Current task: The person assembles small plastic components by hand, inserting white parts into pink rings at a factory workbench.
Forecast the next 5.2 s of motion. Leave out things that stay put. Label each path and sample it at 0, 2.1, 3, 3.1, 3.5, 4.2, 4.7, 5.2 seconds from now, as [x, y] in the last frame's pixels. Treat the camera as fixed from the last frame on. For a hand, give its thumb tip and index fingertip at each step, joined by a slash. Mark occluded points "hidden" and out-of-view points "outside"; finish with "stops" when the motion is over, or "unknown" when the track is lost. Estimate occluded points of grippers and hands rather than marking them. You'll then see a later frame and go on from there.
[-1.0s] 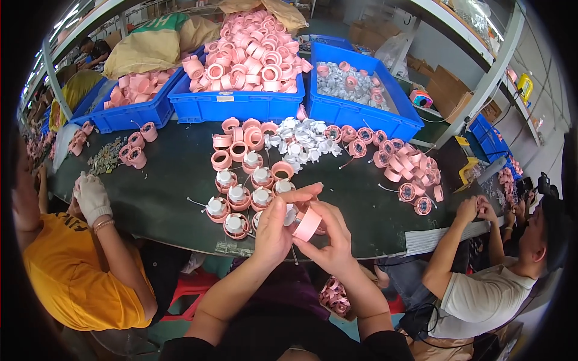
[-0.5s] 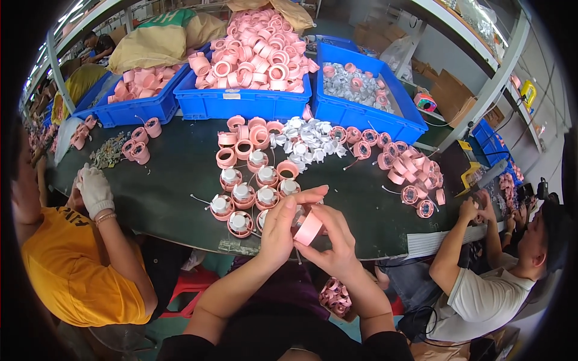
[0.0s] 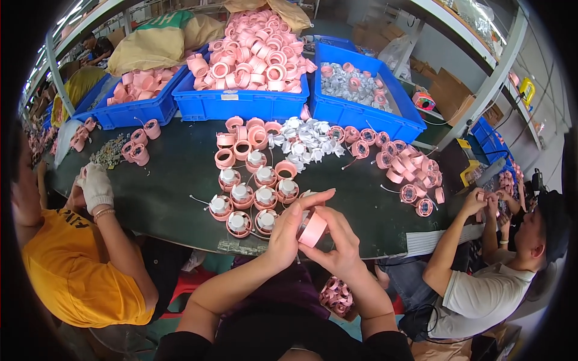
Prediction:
pink ring with wire: [312, 229] [339, 195] [336, 207] [336, 209] [317, 227] stops
white plastic insert: [303, 222] [320, 187] [323, 202] [327, 205] [322, 211] [314, 223] stops
pink ring with wire: hidden hidden hidden hidden [385, 175] [346, 187] [355, 194] [323, 216]
white plastic insert: hidden hidden hidden hidden hidden [333, 167] [328, 185] [308, 214]
left hand: [297, 204]/[326, 194] [319, 179]/[335, 176] [345, 216]/[336, 183] [342, 221]/[336, 187] [340, 212]/[330, 192] [337, 175]/[325, 169] [329, 194]/[329, 183] [308, 198]/[323, 197]
right hand: [302, 242]/[318, 208] [327, 210]/[342, 181] [330, 223]/[342, 191] [344, 216]/[349, 187] [380, 175]/[392, 168] [346, 188]/[352, 178] [364, 198]/[361, 181] [321, 232]/[335, 200]

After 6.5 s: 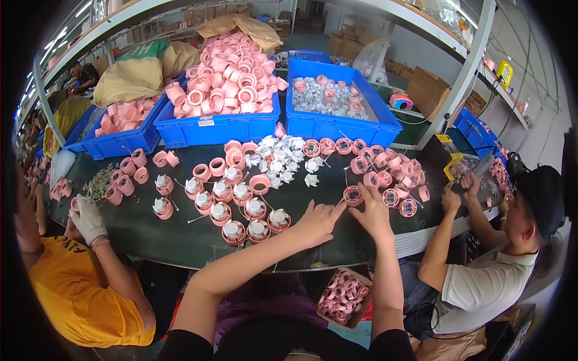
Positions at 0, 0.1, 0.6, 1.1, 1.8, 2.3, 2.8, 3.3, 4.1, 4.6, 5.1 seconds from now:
pink ring with wire: [353, 195] [353, 195] [350, 199] [321, 201] [273, 254] [262, 257] [265, 255] [269, 262] [290, 256] [290, 234] [290, 215]
white plastic insert: [312, 180] [312, 180] [311, 168] [306, 201] [256, 239] [244, 232] [252, 245] [254, 249] hidden hidden [291, 211]
pink ring with wire: hidden hidden hidden hidden hidden hidden hidden [348, 167] [348, 167] [364, 168] [344, 174]
left hand: [333, 238]/[342, 203] [330, 240]/[339, 211] [310, 181]/[313, 177] [305, 191]/[312, 191] [235, 198]/[247, 229] [248, 230]/[260, 226] [240, 237]/[264, 216] [240, 233]/[268, 217] [276, 233]/[295, 211] [315, 214]/[318, 195] [323, 177]/[323, 163]
right hand: [349, 212]/[355, 187] [348, 207]/[356, 185] [343, 200]/[349, 191] [324, 192]/[318, 181] [261, 269]/[264, 236] [249, 269]/[260, 233] [252, 268]/[259, 233] [257, 268]/[262, 239] [280, 262]/[285, 230] [363, 168]/[374, 153] [343, 182]/[352, 164]

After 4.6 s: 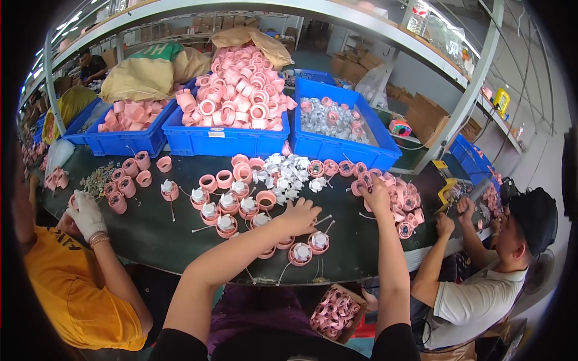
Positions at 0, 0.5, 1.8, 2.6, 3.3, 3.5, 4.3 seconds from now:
pink ring with wire: [291, 249] [290, 230] [290, 230] [290, 230] [290, 230] [290, 230] hidden
pink ring with wire: [359, 188] [341, 193] [256, 263] [227, 253] [187, 252] stops
white plastic insert: hidden hidden [252, 261] [215, 253] [184, 250] stops
pink ring with wire: hidden hidden [359, 203] [359, 203] [332, 203] [327, 206] [286, 244]
left hand: [311, 231]/[314, 213] [319, 196]/[319, 182] [243, 244]/[254, 251] [239, 257]/[215, 226] [291, 203]/[292, 193] [294, 191]/[292, 187] [270, 223]/[289, 215]
right hand: [358, 188]/[368, 174] [339, 200]/[348, 184] [260, 279]/[266, 247] [291, 244]/[294, 213] [323, 207]/[332, 202] [321, 207]/[328, 196] [277, 254]/[293, 223]

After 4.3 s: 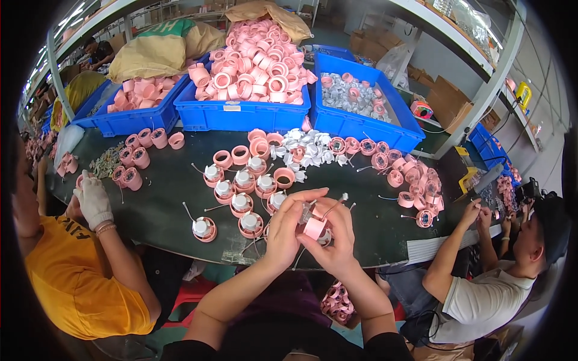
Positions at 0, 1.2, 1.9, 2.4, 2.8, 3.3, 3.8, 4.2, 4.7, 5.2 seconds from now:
pink ring with wire: [313, 227] hidden hidden [325, 197] stops
white plastic insert: [305, 215] hidden hidden [327, 193] stops
pink ring with wire: [395, 179] [388, 178] [337, 202] [314, 230] [309, 237] [312, 233] [314, 239] [316, 243] [285, 228] [249, 227]
white plastic insert: hidden hidden [318, 184] [303, 210] [300, 218] [302, 222] [305, 223] [306, 225] [277, 220] [244, 221]
left hand: [296, 203]/[317, 195] [338, 195]/[335, 181] [327, 184]/[328, 183] [285, 202]/[308, 189] [282, 215]/[303, 198] [288, 217]/[306, 199] [289, 217]/[310, 200] [288, 219]/[313, 202] [300, 237]/[282, 198] [216, 223]/[199, 200]
right hand: [300, 236]/[321, 204] [379, 180]/[390, 178] [322, 210]/[336, 183] [298, 238]/[319, 201] [295, 244]/[317, 208] [296, 244]/[320, 203] [304, 246]/[326, 218] [303, 250]/[325, 221] [288, 245]/[295, 210] [330, 165]/[330, 150]

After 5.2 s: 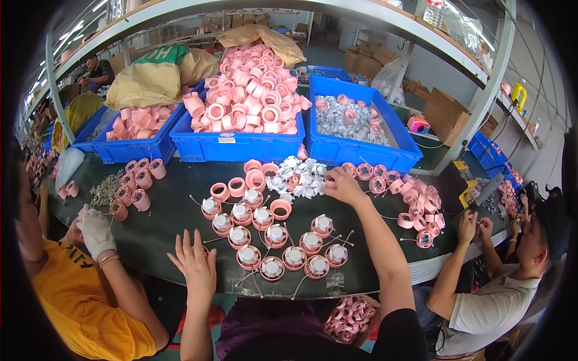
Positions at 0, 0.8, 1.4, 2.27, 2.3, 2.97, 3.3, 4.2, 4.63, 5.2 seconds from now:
pink ring with wire: [247, 260] [197, 256] stops
white plastic insert: [240, 254] [194, 252] stops
pink ring with wire: [331, 181] [352, 212] [309, 249] [288, 272] [288, 272] [252, 239] [233, 231] [204, 217] stops
white plastic insert: hidden [320, 200] [288, 240] [270, 262] [270, 262] [240, 234] [226, 226] [201, 213] stops
pink ring with wire: [406, 220] [406, 220] [406, 220] [406, 220] [406, 220] [406, 220] [402, 217] [364, 232] [350, 239] [319, 253]
white plastic insert: hidden [345, 229] [345, 229] [345, 229] [345, 229] [345, 229] [345, 229] [354, 226] [344, 215] [310, 238]
left hand: [215, 254]/[197, 233] [323, 212]/[326, 201] [291, 244]/[292, 216] [267, 272]/[271, 233] [267, 272]/[271, 233] [262, 240]/[247, 209] [217, 212]/[204, 186] [275, 239]/[276, 225] [303, 248]/[304, 236] [312, 252]/[297, 220]
right hand: [327, 190]/[327, 176] [359, 202]/[348, 200] [295, 262]/[314, 232] [283, 286]/[293, 253] [282, 286]/[293, 253] [296, 259]/[300, 212] [391, 218]/[402, 212] [361, 228]/[364, 219] [347, 214]/[351, 202] [324, 242]/[329, 218]

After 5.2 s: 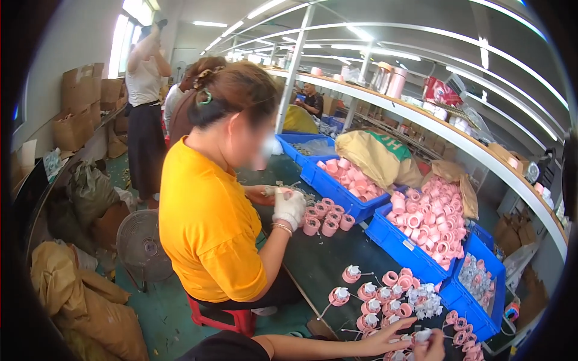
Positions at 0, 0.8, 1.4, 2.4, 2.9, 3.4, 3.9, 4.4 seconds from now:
pink ring with wire: [421, 346] [381, 338] [379, 338] [385, 338] hidden hidden hidden hidden
white plastic insert: [422, 336] [374, 333] [380, 323] [379, 329] hidden hidden hidden hidden
bunch of pink wired rings: outside outside outside outside outside outside [449, 349] [447, 338]
left hand: [407, 348]/[417, 324] [366, 327]/[373, 332] [370, 324]/[382, 328] [373, 332]/[383, 321] [351, 310]/[364, 299] [362, 315]/[371, 305] [370, 320]/[380, 313] [414, 306]/[422, 303]
right hand: [418, 347]/[432, 336] [357, 349]/[384, 328] [347, 354]/[381, 339] [356, 351]/[384, 330] unknown

